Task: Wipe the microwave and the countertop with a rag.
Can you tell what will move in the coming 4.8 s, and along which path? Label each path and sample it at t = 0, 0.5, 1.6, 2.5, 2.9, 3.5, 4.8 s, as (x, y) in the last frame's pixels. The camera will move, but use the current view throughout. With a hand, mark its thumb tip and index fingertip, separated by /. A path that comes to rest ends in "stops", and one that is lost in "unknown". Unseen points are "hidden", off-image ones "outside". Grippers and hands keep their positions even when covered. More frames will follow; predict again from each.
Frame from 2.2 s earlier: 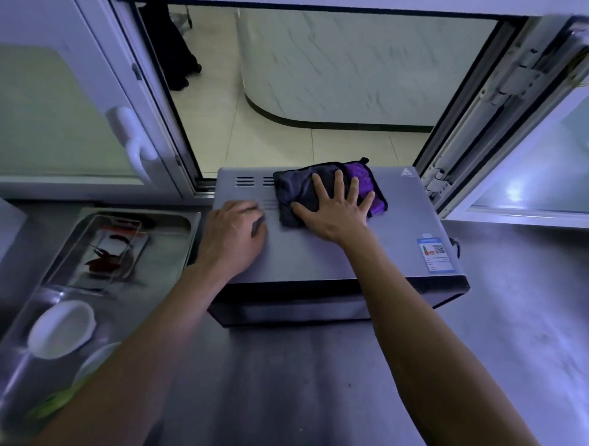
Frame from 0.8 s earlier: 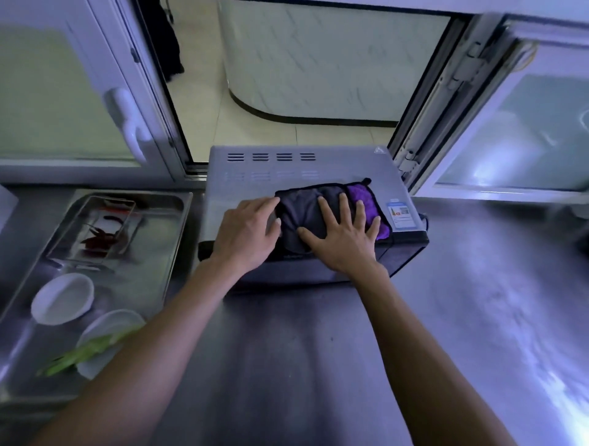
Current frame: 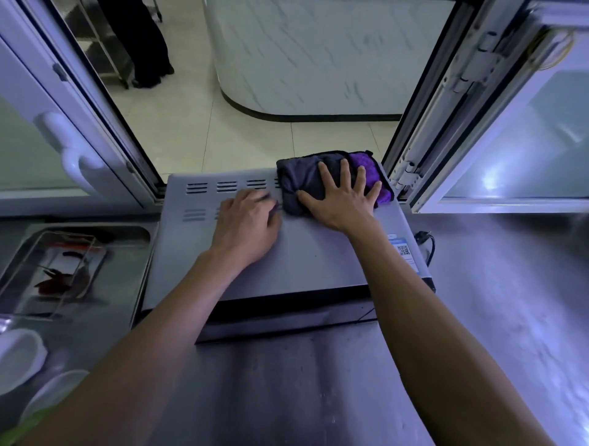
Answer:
gray and purple rag: (331, 181) (332, 208) (322, 187) (323, 194) (240, 197) (192, 232) (384, 305)
left hand: (272, 213)/(272, 207) (257, 232)/(261, 220) (265, 216)/(268, 212) (236, 235)/(238, 221) (160, 245)/(166, 228) (111, 264)/(117, 236) (325, 323)/(342, 308)
right hand: (300, 192)/(323, 162) (299, 226)/(320, 190) (290, 202)/(310, 171) (290, 206)/(312, 175) (199, 213)/(229, 177) (145, 257)/(178, 211) (373, 316)/(407, 289)

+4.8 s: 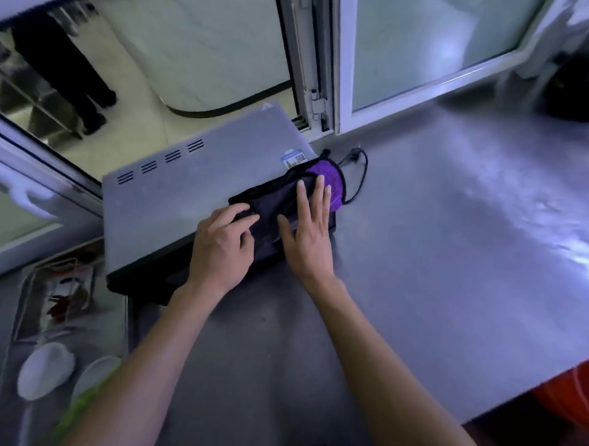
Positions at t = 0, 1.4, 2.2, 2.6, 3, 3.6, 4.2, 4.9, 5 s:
gray and purple rag: (290, 204) (174, 287) (303, 216) (312, 212) (255, 248) (178, 298) (262, 254) (310, 230) (311, 231)
left hand: (241, 231)/(253, 217) (114, 275)/(130, 257) (258, 221)/(260, 197) (270, 216)/(273, 196) (200, 246)/(206, 224) (138, 283)/(144, 256) (224, 249)/(225, 219) (274, 260)/(274, 236) (283, 257)/(279, 232)
right hand: (284, 216)/(304, 184) (151, 285)/(195, 269) (290, 212)/(322, 205) (304, 207)/(335, 202) (245, 245)/(276, 238) (156, 294)/(196, 284) (256, 246)/(286, 241) (303, 223)/(336, 203) (303, 222)/(335, 203)

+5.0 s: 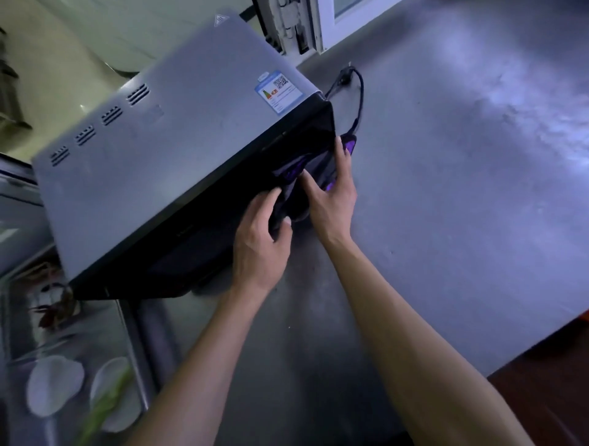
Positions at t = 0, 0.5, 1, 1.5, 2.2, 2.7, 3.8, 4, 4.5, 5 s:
gray and purple rag: (313, 179) (320, 213) (311, 253) (306, 246) (315, 218) (271, 253) (245, 329) (271, 317) (308, 232) (341, 191)
left hand: (285, 219)/(274, 189) (299, 226)/(296, 216) (284, 265)/(280, 250) (316, 283)/(305, 259) (318, 246)/(311, 218) (274, 280)/(261, 253) (255, 369)/(243, 338) (279, 356)/(270, 324) (309, 263)/(302, 234) (344, 221)/(334, 193)
right hand: (301, 170)/(337, 138) (324, 189)/(338, 174) (322, 255)/(324, 223) (326, 260)/(321, 233) (330, 228)/(320, 204) (283, 262)/(270, 238) (268, 349)/(253, 322) (295, 337)/(280, 310) (325, 246)/(312, 223) (356, 201)/(343, 181)

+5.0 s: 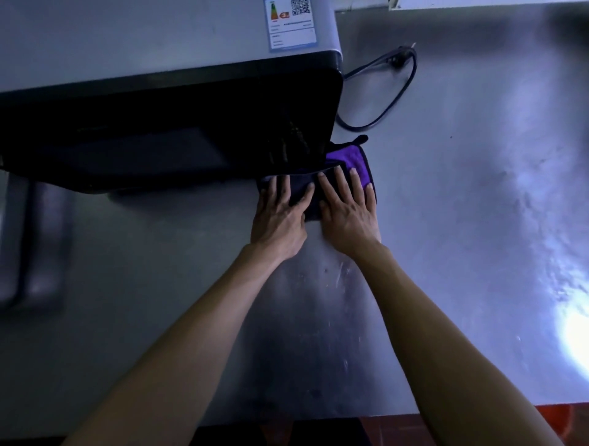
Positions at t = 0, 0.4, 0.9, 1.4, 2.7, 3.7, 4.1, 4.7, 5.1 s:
gray and purple rag: (316, 182) (326, 211) (294, 291) (187, 303) (194, 209) (251, 252) (212, 340) (253, 431) outside
left hand: (301, 213)/(309, 179) (308, 244)/(322, 212) (272, 324)/(291, 291) (178, 335)/(187, 302) (186, 225)/(191, 193) (238, 278)/(245, 247) (203, 371)/(204, 331) outside/(249, 427) outside
right hand: (325, 201)/(325, 173) (336, 238)/(339, 207) (300, 320)/(310, 288) (200, 328)/(205, 295) (205, 221)/(203, 189) (257, 275)/(257, 242) (224, 366)/(224, 332) outside/(267, 428) outside

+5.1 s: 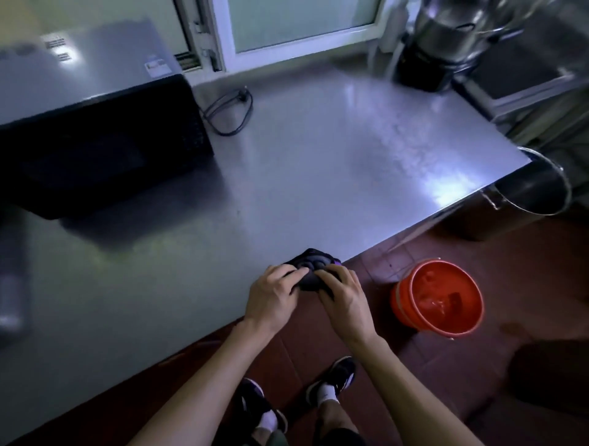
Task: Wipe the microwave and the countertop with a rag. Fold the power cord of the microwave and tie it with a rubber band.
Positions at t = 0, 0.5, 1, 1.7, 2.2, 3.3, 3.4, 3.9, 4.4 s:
gray and purple rag: (311, 269) (400, 230) (423, 187) (466, 163) (471, 165) stops
left hand: (296, 288)/(304, 270) (402, 242)/(414, 225) (427, 184)/(436, 171) (482, 150)/(485, 143) (483, 160)/(482, 151) (380, 164)/(367, 153) (367, 171)/(353, 159) (315, 181)/(299, 167) (291, 141)/(277, 129)
right hand: (322, 293)/(318, 273) (429, 246)/(428, 228) (449, 187)/(447, 175) (498, 156)/(493, 146) (499, 163)/(490, 154) (407, 160)/(395, 152) (395, 166)/(382, 158) (348, 170)/(335, 162) (319, 137)/(309, 131)

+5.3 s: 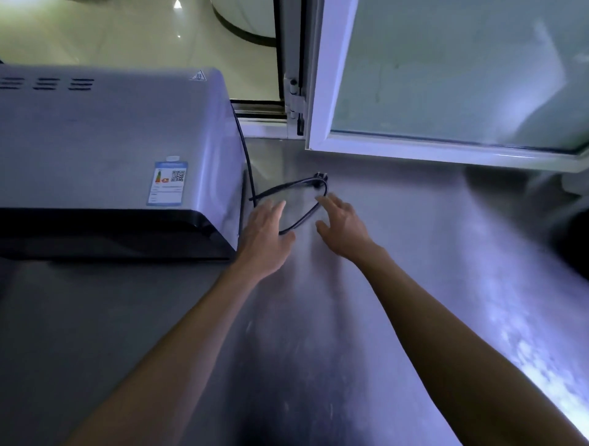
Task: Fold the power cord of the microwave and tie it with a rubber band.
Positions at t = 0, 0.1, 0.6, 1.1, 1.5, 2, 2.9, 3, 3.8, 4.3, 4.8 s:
black microwave power cord: (289, 198) (289, 198) (281, 202) (276, 223) (268, 230) (259, 222) (283, 223) (296, 217) (341, 223) (346, 215) (333, 211)
left hand: (291, 226)/(279, 197) (291, 221)/(279, 194) (279, 230)/(263, 202) (277, 228)/(264, 217) (281, 236)/(265, 222) (272, 244)/(255, 215) (268, 247)/(262, 223) (270, 249)/(266, 224) (324, 259)/(320, 236) (347, 231)/(351, 239) (335, 244)/(332, 234)
right hand: (321, 221)/(320, 196) (315, 213)/(313, 185) (315, 212)/(308, 191) (311, 257)/(304, 231) (310, 270)/(297, 249) (312, 224)/(304, 210) (330, 220)/(323, 214) (341, 224)/(335, 217) (374, 285)/(376, 273) (364, 281)/(368, 271) (372, 273)/(368, 255)

